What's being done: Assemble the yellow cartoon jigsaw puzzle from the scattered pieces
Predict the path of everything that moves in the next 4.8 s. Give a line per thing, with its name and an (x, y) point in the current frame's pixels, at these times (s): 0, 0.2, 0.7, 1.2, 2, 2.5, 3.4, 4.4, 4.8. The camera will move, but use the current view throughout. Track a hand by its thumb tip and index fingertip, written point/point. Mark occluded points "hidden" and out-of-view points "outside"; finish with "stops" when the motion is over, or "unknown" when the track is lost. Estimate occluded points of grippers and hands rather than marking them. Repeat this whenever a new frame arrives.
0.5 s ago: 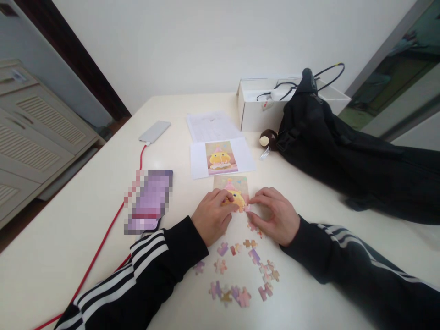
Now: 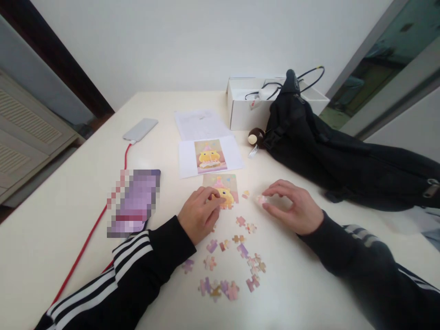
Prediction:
pale pink jigsaw piece: (260, 200) (267, 214) hidden hidden (261, 215) stops
yellow and pink jigsaw piece: (246, 194) (246, 194) (246, 194) (246, 194) (246, 194) (246, 194) (237, 201) (230, 195) (200, 186)
left hand: (217, 205)/(226, 202) (216, 204)/(225, 202) (214, 205)/(220, 203) (216, 226)/(218, 224) (227, 242)/(223, 240) (217, 220)/(218, 222) (211, 206)/(219, 204) (207, 196)/(211, 191) (197, 186)/(197, 183)
right hand: (262, 203)/(262, 200) (269, 215)/(268, 211) (256, 225)/(250, 222) (257, 241)/(251, 240) (253, 286)/(250, 285) (256, 226)/(249, 221) (242, 200)/(239, 199) (233, 197)/(230, 197) (207, 188)/(206, 188)

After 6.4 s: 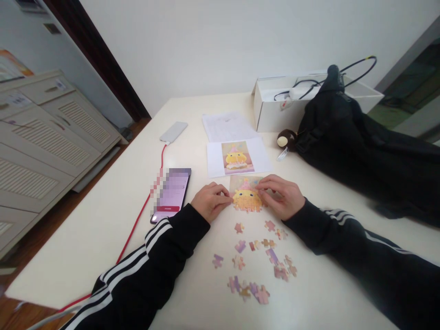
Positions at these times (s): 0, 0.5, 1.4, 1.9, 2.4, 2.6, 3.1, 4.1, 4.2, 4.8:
pink and tan jigsaw piece: (239, 227) (239, 227) (239, 227) (239, 227) (240, 229) (237, 222) (231, 206) (229, 209) stops
left hand: (231, 200)/(234, 202) (220, 195)/(233, 195) (220, 193)/(231, 193) (224, 198)/(235, 197) (242, 229)/(239, 226) (237, 220)/(236, 219) (230, 200)/(232, 203) (229, 209)/(229, 208) (229, 208)/(230, 206) (226, 210)/(228, 209)
right hand: (261, 189)/(254, 190) (261, 188)/(255, 190) (316, 316)/outside unknown

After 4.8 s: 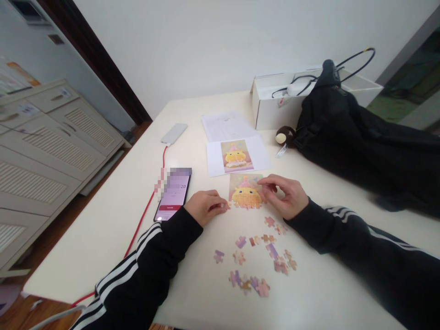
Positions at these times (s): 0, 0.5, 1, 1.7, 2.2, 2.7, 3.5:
left hand: (226, 207)/(228, 206) (231, 204)/(230, 204) (231, 204)/(233, 200) (232, 203)/(234, 203) (232, 202)/(235, 202) (228, 197)/(232, 194) (232, 199)/(233, 195)
right hand: (265, 186)/(258, 185) (264, 187)/(256, 185) (264, 186)/(256, 186) (264, 186)/(257, 186) (262, 186)/(256, 187) (269, 179)/(263, 179) (264, 196)/(259, 183)

